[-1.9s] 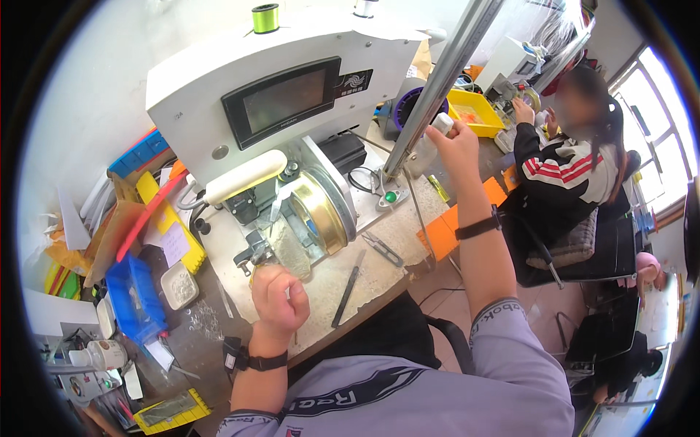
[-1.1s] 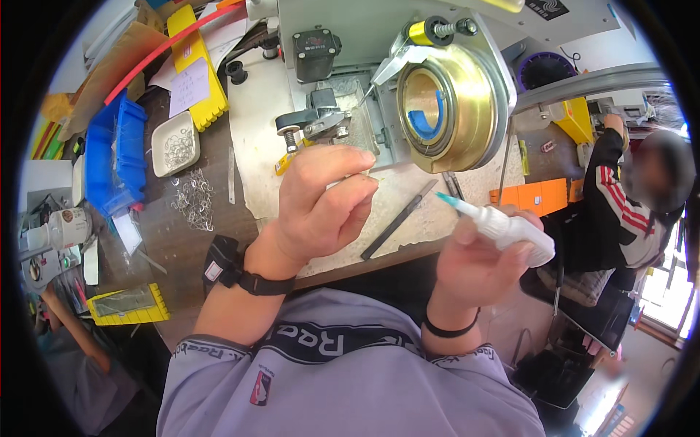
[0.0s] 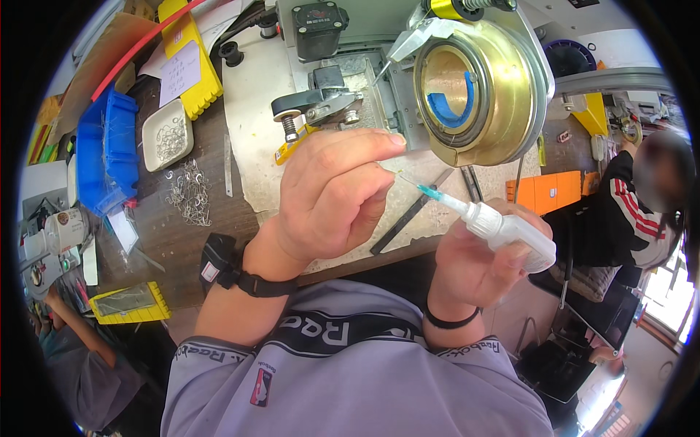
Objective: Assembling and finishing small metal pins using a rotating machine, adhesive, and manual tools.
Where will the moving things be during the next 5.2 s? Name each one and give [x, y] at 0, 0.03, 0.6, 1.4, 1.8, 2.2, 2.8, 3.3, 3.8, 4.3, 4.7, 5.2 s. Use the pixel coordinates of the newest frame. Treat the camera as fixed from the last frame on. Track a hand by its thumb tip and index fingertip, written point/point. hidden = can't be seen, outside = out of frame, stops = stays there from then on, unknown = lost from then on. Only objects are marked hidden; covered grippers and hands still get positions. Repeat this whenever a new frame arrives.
white glue bottle with needle tip: [507, 232] [507, 232] [503, 229] [503, 225] [503, 225] [504, 223] [586, 244] [621, 120] [582, 95] [595, 102] stops
black utility knife: [408, 215] [408, 215] [408, 215] [408, 215] [408, 215] [408, 215] [408, 215] [408, 215] [408, 215] [408, 215] [397, 224] [527, 265]
small metal pin: [396, 173] [396, 173] [396, 171] [396, 168] [396, 168] [397, 166] hidden hidden hidden hidden [387, 164] [386, 161]
left hand: [385, 170]/[384, 174] [385, 170]/[384, 174] [386, 172]/[385, 173] [385, 169]/[385, 170] [385, 168]/[387, 169] [385, 166]/[386, 167] [369, 169]/[374, 168] [360, 159]/[359, 159] [363, 163]/[364, 161] [375, 159]/[375, 160] [377, 164]/[375, 164] [377, 167]/[373, 159]
right hand: [515, 257]/[525, 210] [515, 257]/[524, 210] [520, 259]/[520, 215] [517, 255]/[517, 218] [517, 256]/[518, 216] [516, 255]/[517, 211] [588, 259]/[586, 237] [615, 109]/[606, 114] [566, 88]/[572, 99] [453, 207]/[453, 201] [420, 235]/[419, 224] [487, 275]/[562, 266]

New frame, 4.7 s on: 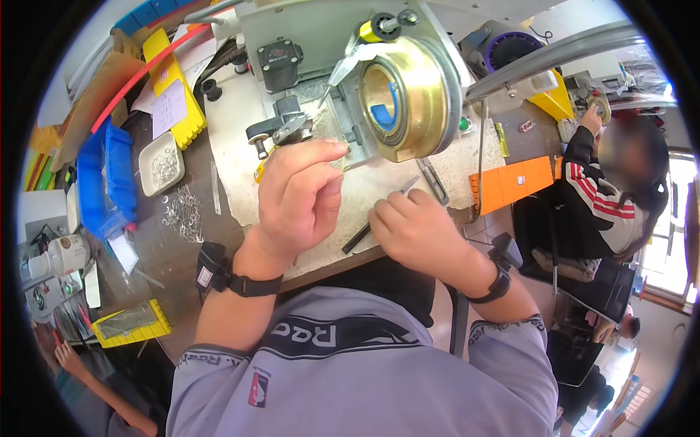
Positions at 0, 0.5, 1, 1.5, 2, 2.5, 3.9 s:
black utility knife: [369, 226] [464, 227] [439, 216] [423, 216] [418, 212] [418, 213] [382, 223]
right hand: [392, 234]/[389, 224] [437, 247]/[502, 224] [404, 225]/[450, 196] [389, 215]/[415, 182] [388, 210]/[409, 180] [386, 210]/[406, 181] [394, 238]/[383, 220]

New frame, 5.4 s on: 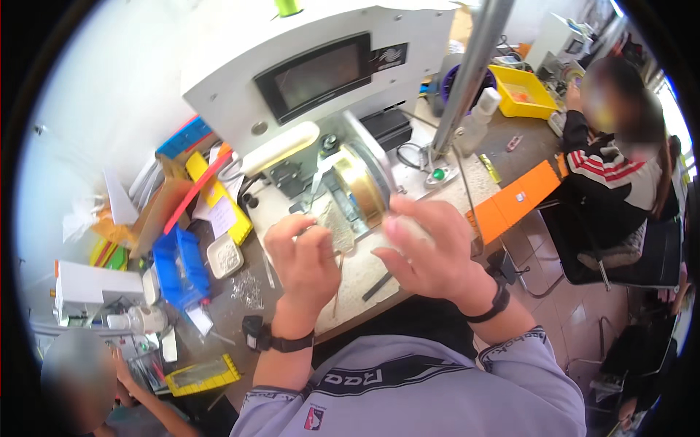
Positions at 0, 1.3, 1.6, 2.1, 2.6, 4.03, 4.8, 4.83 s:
left hand: [329, 236]/[328, 232] [311, 271]/[313, 274] [345, 311]/[358, 327] [356, 326]/[346, 311] [415, 318]/[417, 308] [326, 267]/[323, 273] [301, 280]/[297, 290] [299, 283]/[295, 293]
right hand: [387, 238]/[384, 218] [494, 193]/[489, 170] [419, 322]/[412, 309] [396, 335]/[395, 335] unknown

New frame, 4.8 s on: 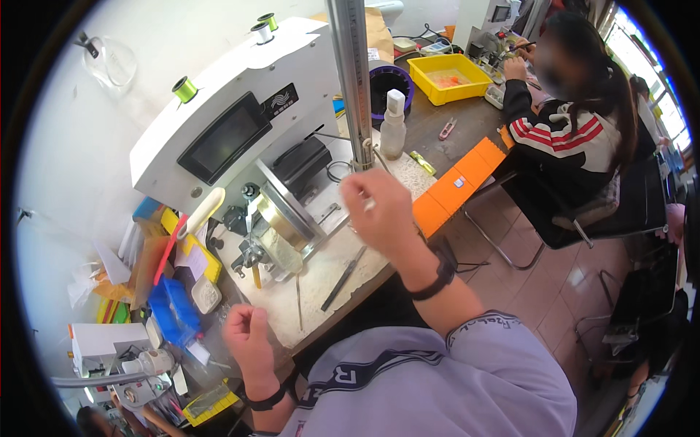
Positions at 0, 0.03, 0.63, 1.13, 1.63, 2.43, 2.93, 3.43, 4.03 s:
left hand: [262, 306]/[261, 314] [260, 308]/[259, 317] [283, 293]/[290, 285] [280, 223]/[286, 213] [270, 264]/[277, 268] [258, 341]/[257, 343] [257, 333]/[251, 335] [246, 330]/[242, 331] [248, 337]/[244, 337]
right hand: [340, 192]/[342, 186] [330, 205]/[332, 197] [327, 268]/[325, 260] [296, 209]/[291, 207] [316, 205]/[310, 200] [275, 336]/[259, 322] [267, 329]/[250, 319] [268, 324]/[257, 318] [268, 331]/[259, 328]

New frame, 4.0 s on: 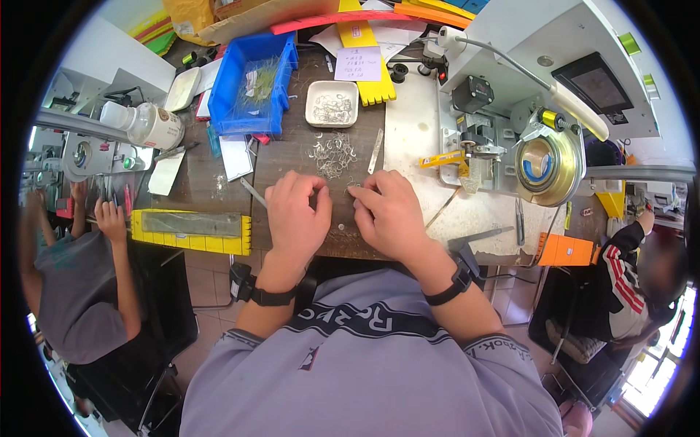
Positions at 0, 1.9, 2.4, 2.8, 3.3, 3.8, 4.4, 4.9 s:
yellow-handled clamp lever: [440, 161] [440, 161] [440, 161] [440, 161] [440, 161] [440, 161] [422, 149] [426, 154]
left hand: [324, 190]/[321, 187] [349, 203]/[348, 201] [424, 206]/[422, 201] [470, 170]/[471, 155] [456, 128]/[445, 130] [435, 114]/[429, 123] [412, 134]/[405, 137] [422, 174]/[420, 153]
right hand: [361, 206]/[355, 194] [367, 219]/[370, 209] [443, 205]/[437, 205] [488, 176]/[477, 174] [490, 143]/[478, 149] [486, 144]/[477, 148] [480, 145]/[476, 148] [485, 142]/[478, 146]

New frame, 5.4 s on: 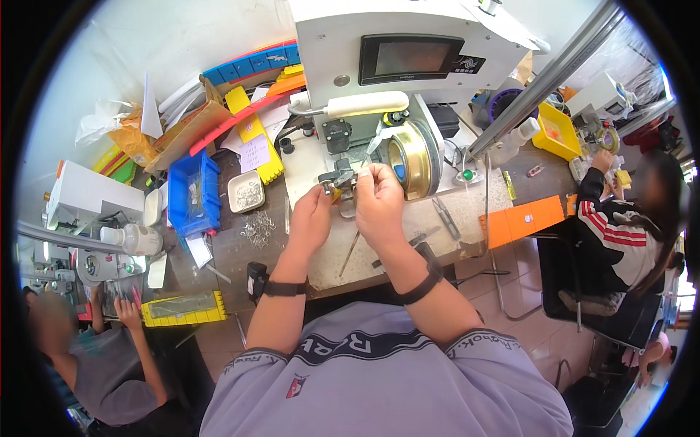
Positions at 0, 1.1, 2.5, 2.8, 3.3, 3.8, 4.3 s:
left hand: [329, 188]/[334, 193] [327, 218]/[321, 205] [300, 185]/[296, 195] [296, 179]/[292, 190] [318, 186]/[315, 195] [314, 164]/[322, 163] [329, 166]/[329, 169]
right hand: [362, 170]/[358, 176] [380, 230]/[380, 233] [424, 252]/[426, 253] [422, 251]/[424, 254] [419, 250]/[420, 253] [397, 257]/[401, 257] [357, 221]/[357, 222]

